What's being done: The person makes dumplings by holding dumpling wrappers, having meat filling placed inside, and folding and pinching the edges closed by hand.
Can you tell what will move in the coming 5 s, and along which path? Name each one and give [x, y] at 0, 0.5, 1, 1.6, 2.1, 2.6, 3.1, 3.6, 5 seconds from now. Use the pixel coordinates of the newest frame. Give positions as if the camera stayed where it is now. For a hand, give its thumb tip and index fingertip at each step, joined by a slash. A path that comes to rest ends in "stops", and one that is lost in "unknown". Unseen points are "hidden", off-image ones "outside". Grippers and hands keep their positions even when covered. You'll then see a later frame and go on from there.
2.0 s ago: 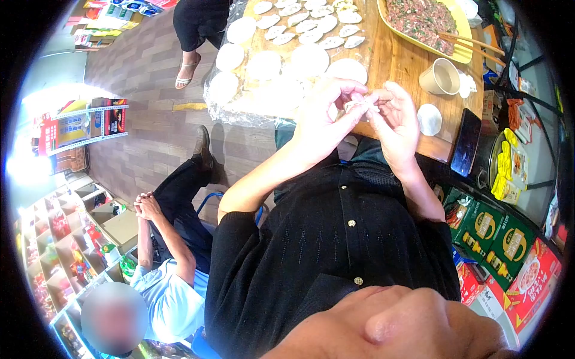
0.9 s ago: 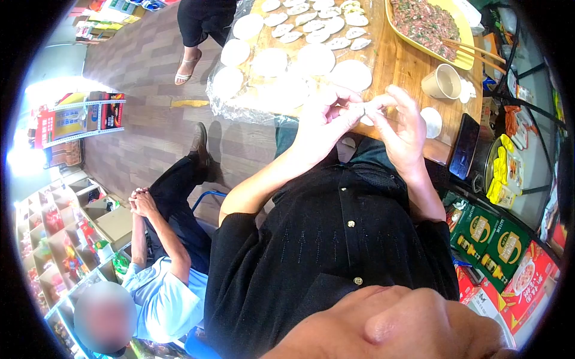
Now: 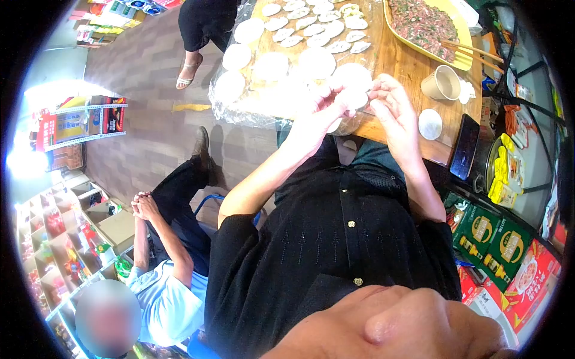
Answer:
folded white dumpling: [354, 99] [359, 106] [362, 104] [274, 15] outside outside outside outside outside
left hand: [346, 100]/[353, 90] [356, 106]/[359, 99] [358, 108]/[361, 99] [279, 18]/[279, 11] outside outside outside outside [344, 75]/[344, 71]
right hand: [373, 103]/[378, 79] [372, 106]/[369, 96] [369, 105]/[383, 89] [394, 104]/[401, 88] [401, 97]/[396, 91] [396, 94]/[390, 87] [397, 90]/[391, 83] [398, 90]/[391, 83] [421, 152]/[416, 148]

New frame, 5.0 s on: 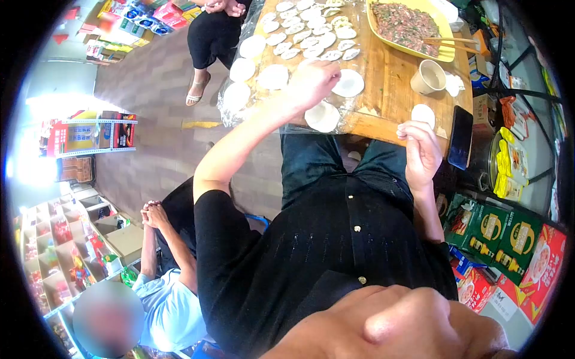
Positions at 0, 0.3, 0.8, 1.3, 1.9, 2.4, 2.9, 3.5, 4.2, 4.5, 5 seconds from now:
round white dumpling wrapper: [347, 83] [347, 83] [348, 82] [374, 91] [372, 136] [368, 147] [367, 140] [359, 130] [362, 131] [361, 136] [356, 133]
pair of wooden chopsticks: [452, 43] [452, 43] [452, 43] [452, 43] [452, 43] [450, 37] [469, 22] [427, 32] [439, 12] [401, 1] [418, 11]
left hand: [336, 78]/[336, 75] [346, 79]/[349, 70] [345, 75]/[346, 69] [374, 89]/[372, 83] [366, 124]/[378, 116] [365, 141]/[375, 136] [364, 132]/[374, 130] [358, 121]/[366, 118] [359, 121]/[367, 117] [358, 128]/[366, 123] [353, 124]/[362, 119]
right hand: [409, 134]/[404, 130] [424, 148]/[419, 144] [429, 142]/[425, 140] [408, 123]/[413, 106] [379, 125]/[377, 117] [447, 33]/[451, 28] [461, 12]/[458, 11] [435, 49]/[428, 40] [442, 4]/[436, 0] outside/[400, 2] [414, 4]/[411, 5]

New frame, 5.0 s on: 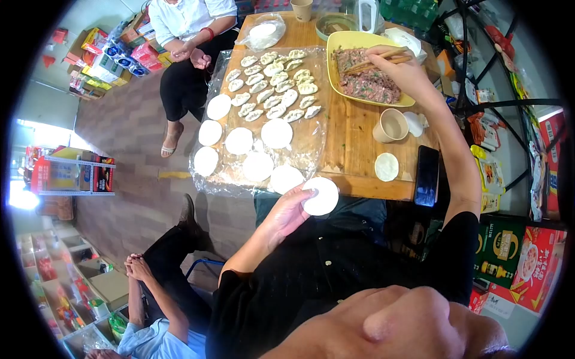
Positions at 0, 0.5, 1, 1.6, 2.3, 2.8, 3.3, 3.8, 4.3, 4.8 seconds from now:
round white dumpling wrapper: [319, 196] [322, 196] [326, 196] [330, 193] [346, 165] [343, 177] [339, 175] [329, 166] [334, 163] [334, 179]
pair of wooden chopsticks: [377, 61] [396, 71] [385, 77] [404, 73] [407, 166] [413, 175] [419, 100] [389, 81] [391, 87] [391, 186]
left hand: [314, 191]/[324, 182] [319, 190]/[327, 182] [323, 189]/[329, 182] [326, 186]/[333, 179] [305, 134]/[350, 145] [301, 151]/[344, 155] [309, 150]/[347, 157] [304, 145]/[332, 150] [307, 143]/[335, 147] [295, 155]/[337, 162]
right hand: [372, 57]/[370, 56] [389, 66]/[385, 65] [382, 75]/[378, 73] [413, 66]/[404, 62] [440, 173]/[426, 161] [458, 176]/[445, 164] [430, 95]/[421, 87] [386, 79]/[381, 77] [394, 80]/[388, 78] [424, 189]/[410, 174]

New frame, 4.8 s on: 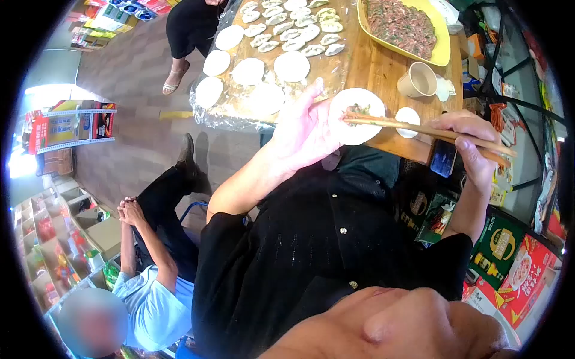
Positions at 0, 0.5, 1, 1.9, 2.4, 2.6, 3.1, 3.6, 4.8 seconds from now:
round white dumpling wrapper: [357, 117] [354, 136] [347, 132] [352, 108] [355, 105] [355, 111] [355, 120] [351, 120] [379, 165]
pair of wooden chopsticks: [429, 132] [434, 153] [442, 114] [423, 24] [432, 93] [428, 126] [425, 143] [484, 92] [462, 63]
left hand: [314, 82]/[362, 97] [310, 102]/[357, 115] [307, 102]/[351, 112] [317, 80]/[354, 95] [314, 75]/[357, 87] [311, 80]/[358, 92] [311, 86]/[360, 100] [313, 89]/[352, 101] [391, 178]/[396, 136]
right hand: [463, 146]/[448, 126] [473, 159]/[463, 144] [490, 112]/[469, 100] [421, 20]/[414, 18] [473, 105]/[455, 91] [453, 152]/[441, 136] [456, 174]/[445, 149] [495, 98]/[487, 82] [398, 148]/[364, 145]

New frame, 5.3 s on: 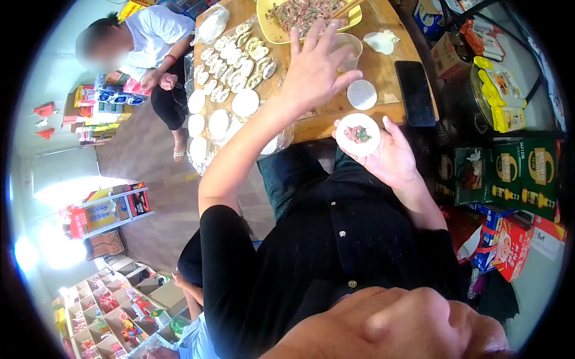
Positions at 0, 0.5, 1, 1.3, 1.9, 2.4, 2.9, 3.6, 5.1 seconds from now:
round white dumpling wrapper: [358, 135] [377, 120] [364, 121] [361, 118] [372, 104] [379, 102] [373, 101] [366, 105] [364, 119]
left hand: [358, 74]/[352, 45] [364, 67]/[358, 46] [374, 152]/[376, 108] [360, 138]/[360, 97] [346, 111]/[343, 77] [355, 57]/[343, 37] [366, 148]/[372, 117] [341, 136]/[347, 106] [353, 141]/[353, 142]
right hand: [386, 115]/[348, 116] [409, 105]/[373, 102] [395, 97]/[359, 93] [398, 97]/[359, 95] [408, 88]/[369, 84] [414, 90]/[376, 85] [410, 87]/[370, 81] [401, 87]/[363, 84] [399, 103]/[367, 95]

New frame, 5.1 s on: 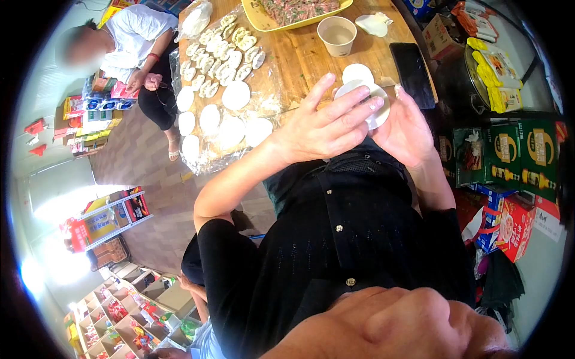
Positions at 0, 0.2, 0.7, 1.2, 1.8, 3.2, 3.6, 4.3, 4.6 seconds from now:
round white dumpling wrapper: [366, 104] [368, 101] [367, 106] [367, 109] [342, 116] [276, 117] [274, 118] [275, 127] [277, 130]
left hand: [354, 128]/[355, 129] [362, 109]/[358, 104] [359, 101]/[354, 96] [360, 108]/[346, 84] [340, 118]/[325, 82] [260, 123]/[265, 119] [262, 124]/[267, 114] [280, 125]/[283, 121] [281, 130]/[280, 125]
right hand: [401, 86]/[367, 78] [388, 107]/[360, 88] [371, 110]/[354, 96] [380, 110]/[361, 95] [349, 121]/[342, 106] [288, 120]/[282, 106] [296, 116]/[288, 97] [293, 127]/[284, 98] [294, 130]/[286, 100]

